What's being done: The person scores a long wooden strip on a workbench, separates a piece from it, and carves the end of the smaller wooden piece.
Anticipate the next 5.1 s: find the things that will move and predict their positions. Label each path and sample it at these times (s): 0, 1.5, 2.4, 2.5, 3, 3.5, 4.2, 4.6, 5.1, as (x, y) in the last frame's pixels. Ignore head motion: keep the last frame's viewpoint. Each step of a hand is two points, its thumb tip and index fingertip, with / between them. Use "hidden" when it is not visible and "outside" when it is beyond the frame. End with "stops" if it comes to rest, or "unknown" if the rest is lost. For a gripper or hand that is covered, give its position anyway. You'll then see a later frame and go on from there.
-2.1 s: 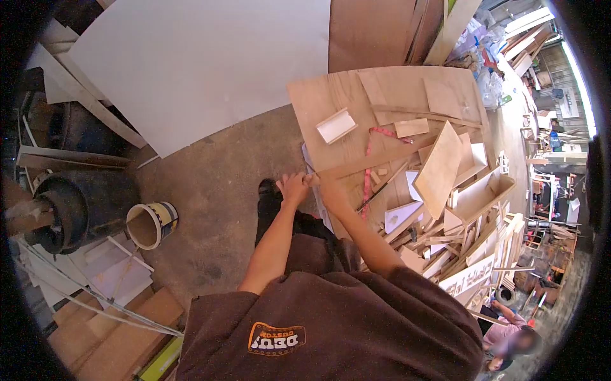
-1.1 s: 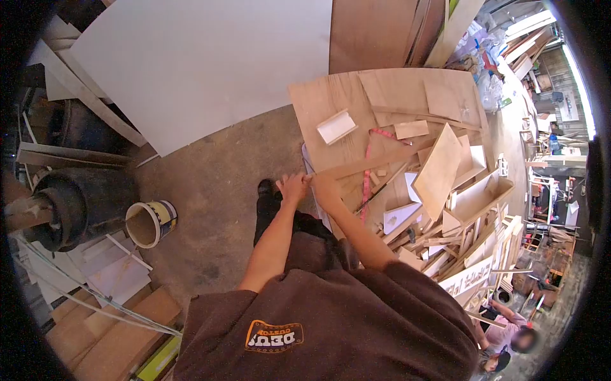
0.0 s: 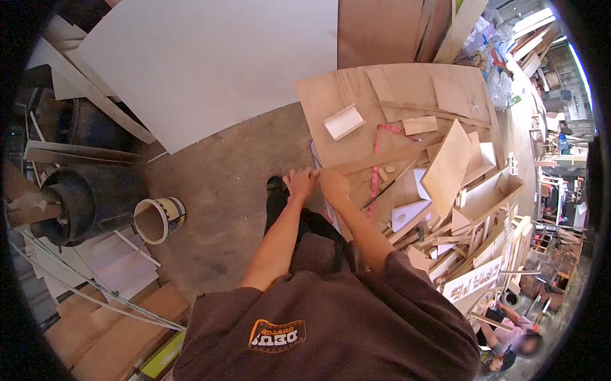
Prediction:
thin reddish hacksaw blade: (316, 167) (341, 181) (326, 178) (323, 174) (322, 170) (328, 174) (321, 170) (328, 171) (331, 171)
right hand: (324, 180)/(325, 178) (362, 195)/(362, 188) (336, 189)/(335, 186) (336, 189)/(336, 186) (334, 180)/(331, 174) (343, 178)/(337, 173) (328, 170)/(330, 167) (335, 171)/(339, 172) (344, 167)/(346, 168)

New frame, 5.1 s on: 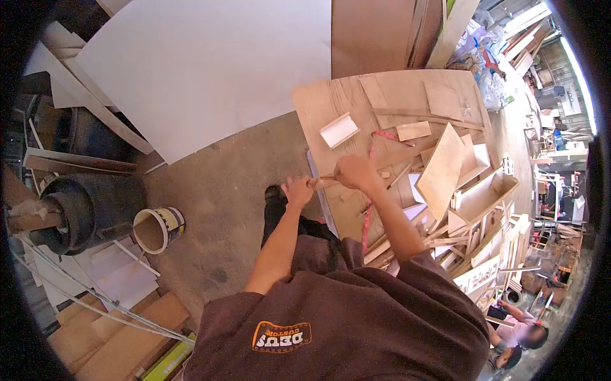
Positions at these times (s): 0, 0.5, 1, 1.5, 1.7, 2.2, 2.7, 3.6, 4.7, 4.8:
right hand: (341, 174)/(342, 175) (336, 177)/(338, 176) (334, 181)/(336, 179) (326, 180)/(328, 179) (332, 179)/(333, 179) (336, 185)/(336, 182) (339, 187)/(334, 184) (334, 185)/(335, 184) (347, 192)/(343, 187) (335, 187)/(333, 182)

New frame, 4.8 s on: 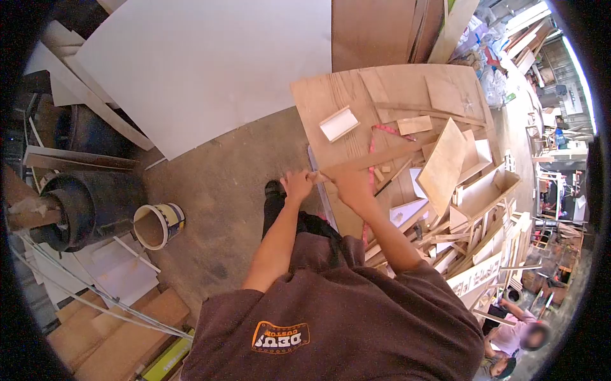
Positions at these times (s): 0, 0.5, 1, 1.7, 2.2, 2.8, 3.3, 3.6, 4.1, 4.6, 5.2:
long wooden strip: (372, 159) (372, 160) (367, 163) (353, 167) (357, 166) (369, 173) (367, 169) (361, 157) (359, 146) (339, 162) (311, 193)
thin reddish hacksaw blade: (326, 176) (320, 173) (323, 176) (380, 178) (355, 214) (359, 213) (346, 220) (315, 204) (289, 173) (258, 197) (278, 233)
left hand: (310, 174)/(309, 173) (312, 177)/(310, 179) (311, 177)/(308, 177) (308, 165)/(302, 171) (316, 165)/(311, 168) (332, 182)/(326, 186) (325, 179)/(321, 183) (319, 164)/(314, 166) (316, 155)/(311, 157) (292, 170)/(290, 171) (264, 205)/(264, 205)
right hand: (335, 180)/(332, 175) (332, 177)/(328, 175) (335, 179)/(330, 174) (384, 206)/(385, 204) (338, 236)/(336, 234) (339, 233)/(339, 230) (320, 231)/(320, 231) (283, 204)/(286, 205) (288, 170)/(287, 183) (253, 190)/(258, 191) (244, 225)/(243, 229)

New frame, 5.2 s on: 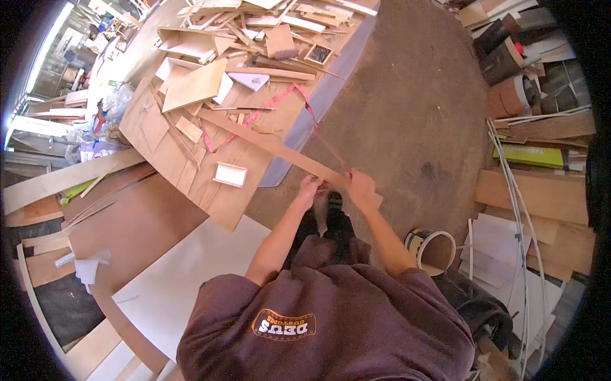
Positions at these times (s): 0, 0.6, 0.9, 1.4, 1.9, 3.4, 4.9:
long wooden strip: (284, 152) (304, 170) (331, 177) (393, 185) (333, 204) (251, 136) (229, 180)
thin reddish hacksaw blade: (330, 150) (369, 188) (367, 188) (424, 192) (373, 190) (255, 110) (286, 156)
left hand: (322, 177)/(323, 177) (309, 172)/(311, 173) (332, 179)/(334, 180) (376, 181)/(376, 180) (315, 212)/(320, 207) (233, 151)/(238, 148) (242, 186)/(241, 171)
right hand: (346, 178)/(351, 177) (375, 208)/(378, 209) (368, 192)/(371, 192) (425, 193)/(427, 199) (368, 197)/(379, 190) (263, 135)/(267, 120) (282, 186)/(287, 183)

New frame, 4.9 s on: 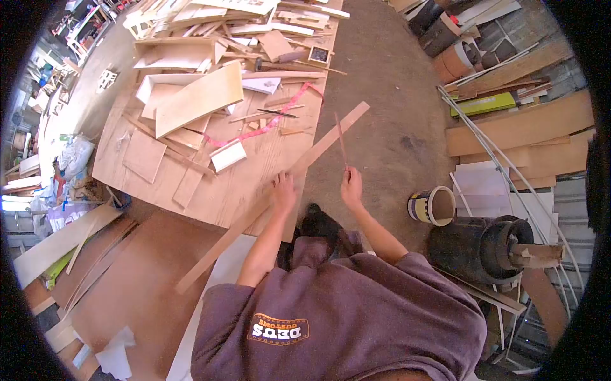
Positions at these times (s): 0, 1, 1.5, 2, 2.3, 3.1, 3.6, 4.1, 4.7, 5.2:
long wooden strip: (279, 186) (291, 169) (278, 192) (291, 177) (292, 178) (311, 170) (315, 166) stops
thin reddish hacksaw blade: (342, 143) (356, 141) (347, 144) (351, 144) (349, 140) (346, 148) (337, 149) (340, 143) (331, 151) (330, 151)
left hand: (296, 188)/(291, 172) (299, 174)/(293, 156) (283, 196)/(283, 177) (307, 175)/(304, 156) (308, 177)/(305, 159) (313, 172)/(319, 159) (311, 170)/(316, 159) stops
right hand: (346, 172)/(348, 168) (350, 163)/(349, 162) (342, 159)/(343, 158) (343, 158)/(347, 155) (341, 155)/(345, 152) (339, 153)/(342, 154) (328, 157)/(337, 156) (323, 155)/(333, 156) stops

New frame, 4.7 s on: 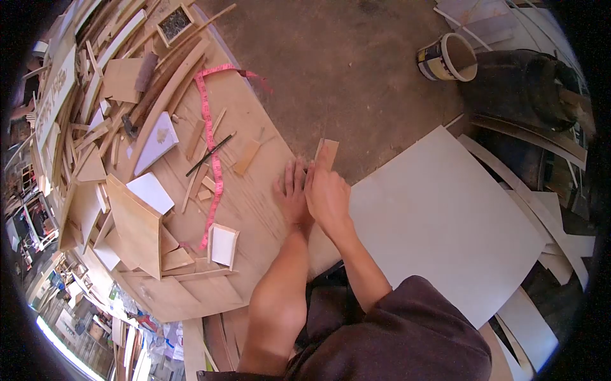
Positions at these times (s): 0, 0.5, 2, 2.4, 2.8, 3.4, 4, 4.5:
thin reddish hacksaw blade: (321, 149) (321, 153) (325, 132) (325, 132) (325, 130) (325, 130) (321, 149) (321, 143)

